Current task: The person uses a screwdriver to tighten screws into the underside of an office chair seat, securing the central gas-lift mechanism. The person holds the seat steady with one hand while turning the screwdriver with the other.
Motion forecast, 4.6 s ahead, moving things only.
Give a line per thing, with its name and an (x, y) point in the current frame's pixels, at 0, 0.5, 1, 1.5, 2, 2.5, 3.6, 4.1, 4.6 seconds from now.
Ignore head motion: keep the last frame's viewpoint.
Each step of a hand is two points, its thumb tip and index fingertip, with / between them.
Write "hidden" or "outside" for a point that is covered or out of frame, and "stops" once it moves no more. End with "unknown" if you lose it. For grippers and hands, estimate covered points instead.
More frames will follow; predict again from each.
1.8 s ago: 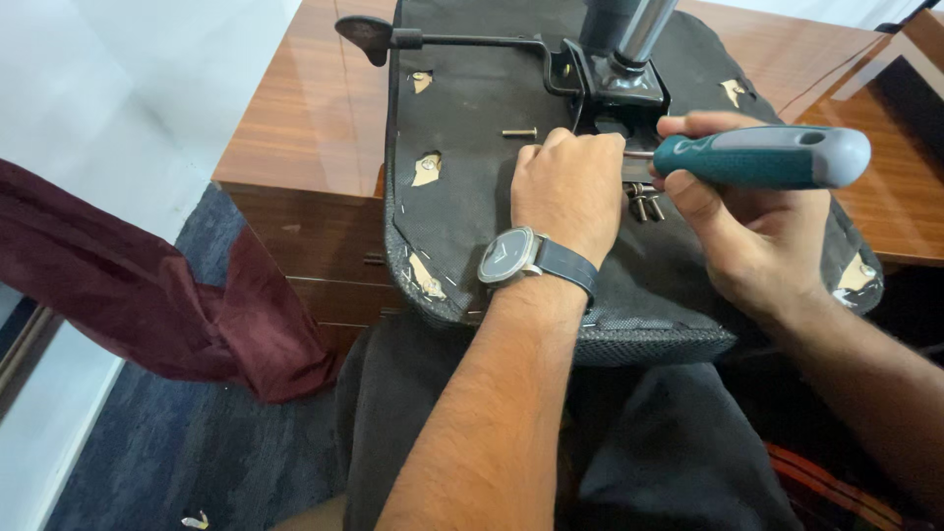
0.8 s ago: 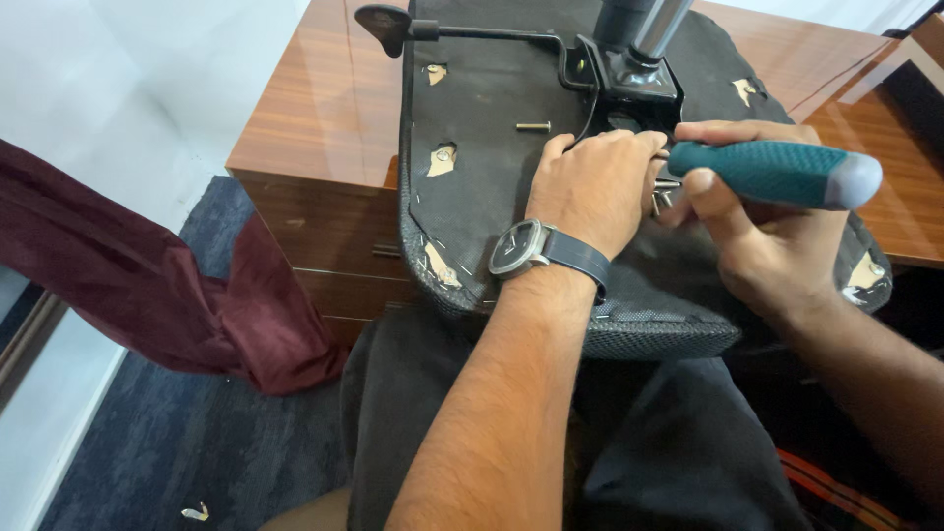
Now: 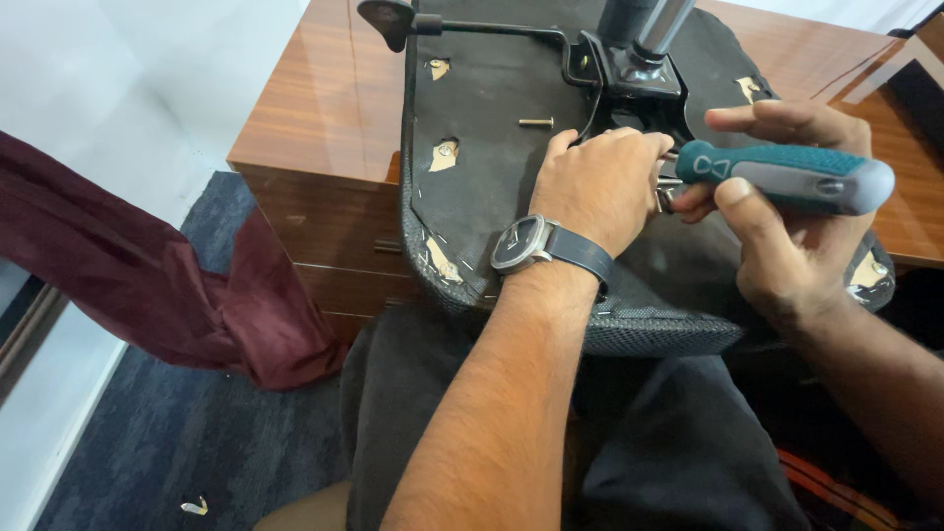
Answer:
teal and grey screwdriver: (774, 174) (770, 168) (778, 173) (777, 150) (780, 150) (784, 166) (741, 180) (752, 137) (789, 91)
left hand: (654, 161)/(670, 150) (660, 163)/(668, 137) (668, 169)/(677, 156) (679, 149)/(681, 136) (674, 157)/(682, 135) (672, 163)/(686, 140) (661, 168)/(661, 160) (660, 147)/(667, 140) (666, 127)/(665, 126)
right hand: (727, 180)/(771, 115) (710, 174)/(778, 113) (707, 173)/(768, 114) (720, 187)/(763, 120) (707, 168)/(740, 124) (702, 168)/(753, 134) (700, 220)/(731, 144) (697, 177)/(720, 130) (696, 128)/(711, 93)

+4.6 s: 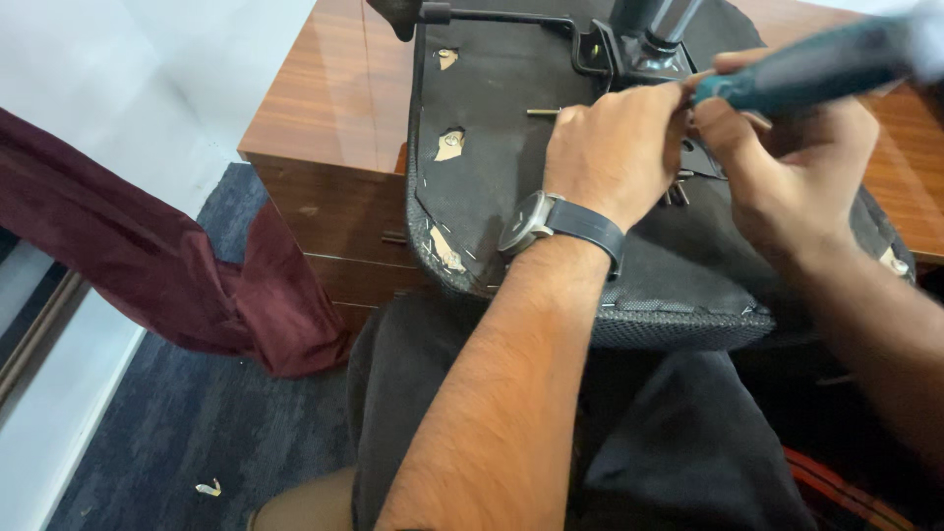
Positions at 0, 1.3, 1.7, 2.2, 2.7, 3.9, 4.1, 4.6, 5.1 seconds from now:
teal and grey screwdriver: (804, 71) (739, 83) (709, 61) (708, 76) (694, 78) (679, 79) (678, 86) (683, 88) (688, 94)
left hand: (677, 111)/(677, 111) (661, 86)/(633, 41) (642, 86)/(633, 41) (651, 98)/(633, 43) (633, 101)/(649, 21) (644, 98)/(651, 34) (637, 117)/(647, 35) (641, 113)/(651, 26) (642, 121)/(659, 32)
right hand: (708, 109)/(724, 74) (685, 75)/(727, 33) (646, 75)/(664, 58) (663, 86)/(698, 50) (638, 100)/(690, 49) (665, 135)/(699, 42) (645, 113)/(691, 46) (651, 115)/(691, 50) (647, 120)/(707, 56)

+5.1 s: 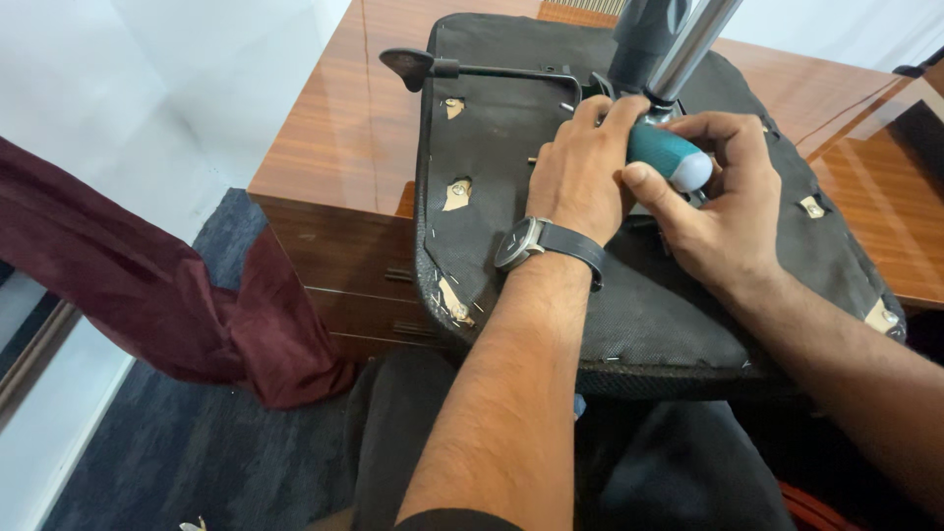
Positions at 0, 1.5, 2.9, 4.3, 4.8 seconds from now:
teal and grey screwdriver: (667, 153) (666, 149) (688, 130) (696, 113) (685, 117)
left hand: (629, 174)/(640, 100) (634, 179)/(639, 110) (645, 150)/(654, 97) (664, 138)/(638, 83) (663, 138)/(640, 69)
right hand: (633, 174)/(681, 122) (646, 169)/(675, 121) (676, 165)/(716, 97) (691, 136)/(718, 96) (677, 140)/(704, 102)

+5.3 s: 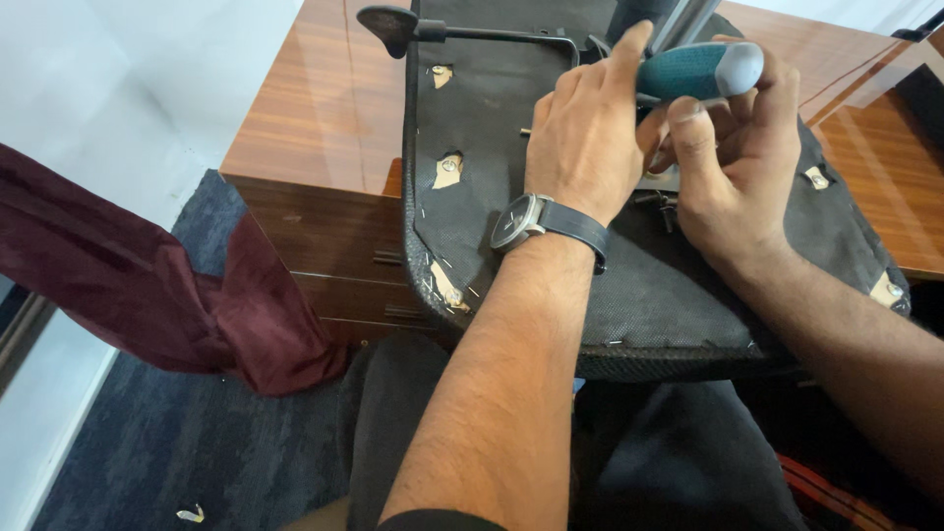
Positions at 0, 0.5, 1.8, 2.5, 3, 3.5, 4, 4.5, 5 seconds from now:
teal and grey screwdriver: (696, 71) (699, 81) (697, 74) (703, 90) (699, 88) (690, 95) (692, 98) (686, 98) (700, 79)
left hand: (667, 106)/(641, 26) (677, 112)/(629, 52) (691, 115)/(650, 38) (683, 128)/(661, 55) (680, 122)/(651, 41) (675, 118)/(645, 36) (671, 129)/(662, 50) (667, 128)/(637, 60) (682, 116)/(660, 49)
right hand: (683, 112)/(721, 60) (691, 105)/(730, 54) (704, 99)/(736, 64) (710, 91)/(726, 66) (704, 92)/(716, 67) (683, 105)/(718, 74) (683, 117)/(709, 75) (679, 111)/(708, 74) (703, 111)/(736, 59)

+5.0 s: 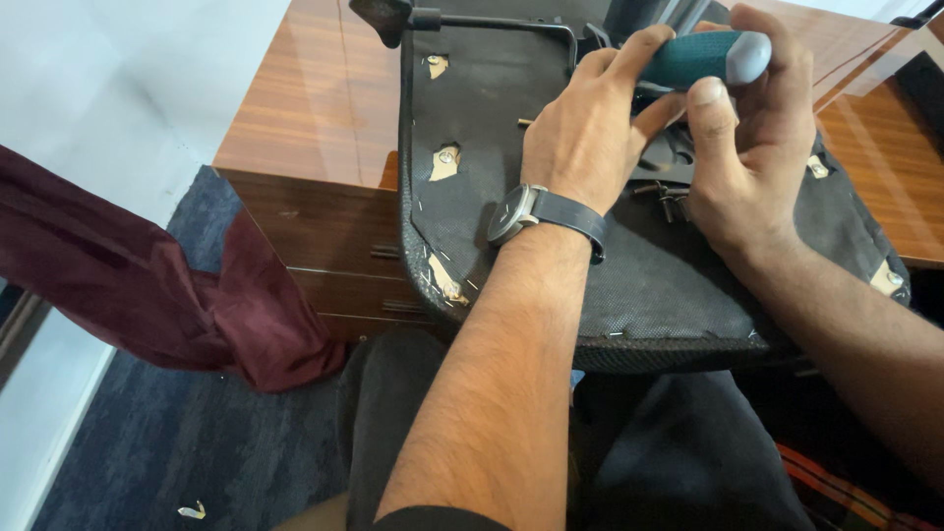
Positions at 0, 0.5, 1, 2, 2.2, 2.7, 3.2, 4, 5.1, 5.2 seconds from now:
teal and grey screwdriver: (702, 59) (710, 55) (710, 54) (712, 52) (715, 51) (709, 59) (708, 65) (720, 48) (712, 59) (704, 70)
left hand: (684, 98)/(661, 27) (694, 98)/(667, 29) (693, 93)/(664, 26) (675, 90)/(640, 39) (683, 94)/(644, 29) (696, 103)/(643, 11) (686, 111)/(651, 34) (701, 91)/(662, 22) (708, 98)/(654, 23) (701, 110)/(650, 29)
right hand: (705, 92)/(741, 37) (717, 91)/(748, 36) (716, 91)/(746, 39) (721, 96)/(764, 36) (715, 89)/(765, 33) (704, 80)/(745, 35) (708, 78)/(744, 45) (744, 78)/(768, 26) (715, 83)/(744, 39) (703, 80)/(733, 42)

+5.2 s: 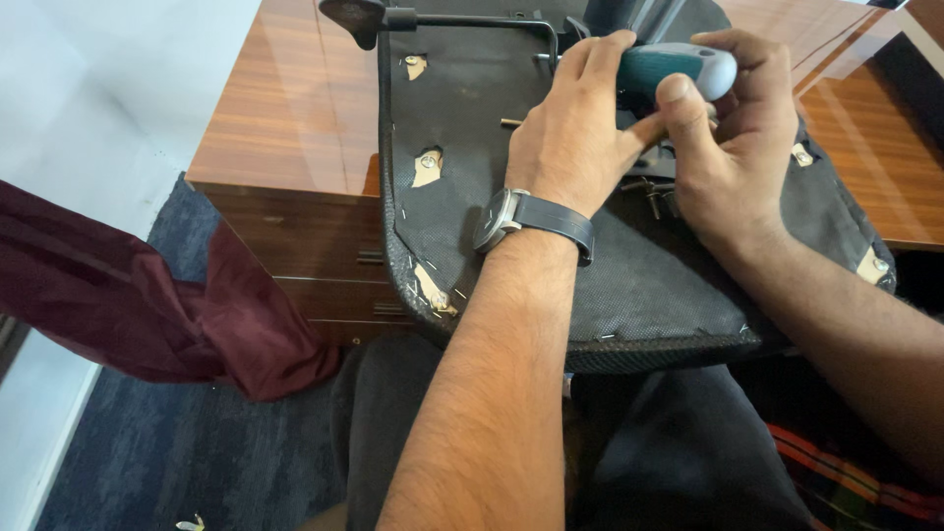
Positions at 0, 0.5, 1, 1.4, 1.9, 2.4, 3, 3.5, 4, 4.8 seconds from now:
teal and grey screwdriver: (676, 71) (680, 62) (667, 69) (666, 55) (693, 48) (683, 46) (689, 49) (686, 44) (698, 48) (693, 58)
left hand: (675, 111)/(622, 31) (674, 105)/(625, 24) (648, 109)/(627, 24) (653, 96)/(612, 24) (677, 95)/(647, 19) (668, 92)/(619, 29) (663, 91)/(631, 21) (665, 89)/(625, 19) (668, 86)/(631, 27) (680, 92)/(626, 32)
right hand: (674, 81)/(702, 43) (687, 81)/(712, 38) (661, 107)/(700, 35) (672, 100)/(704, 34) (700, 80)/(717, 27) (693, 90)/(704, 37) (696, 91)/(722, 48) (702, 79)/(708, 58) (709, 80)/(726, 42) (724, 59)/(719, 59)

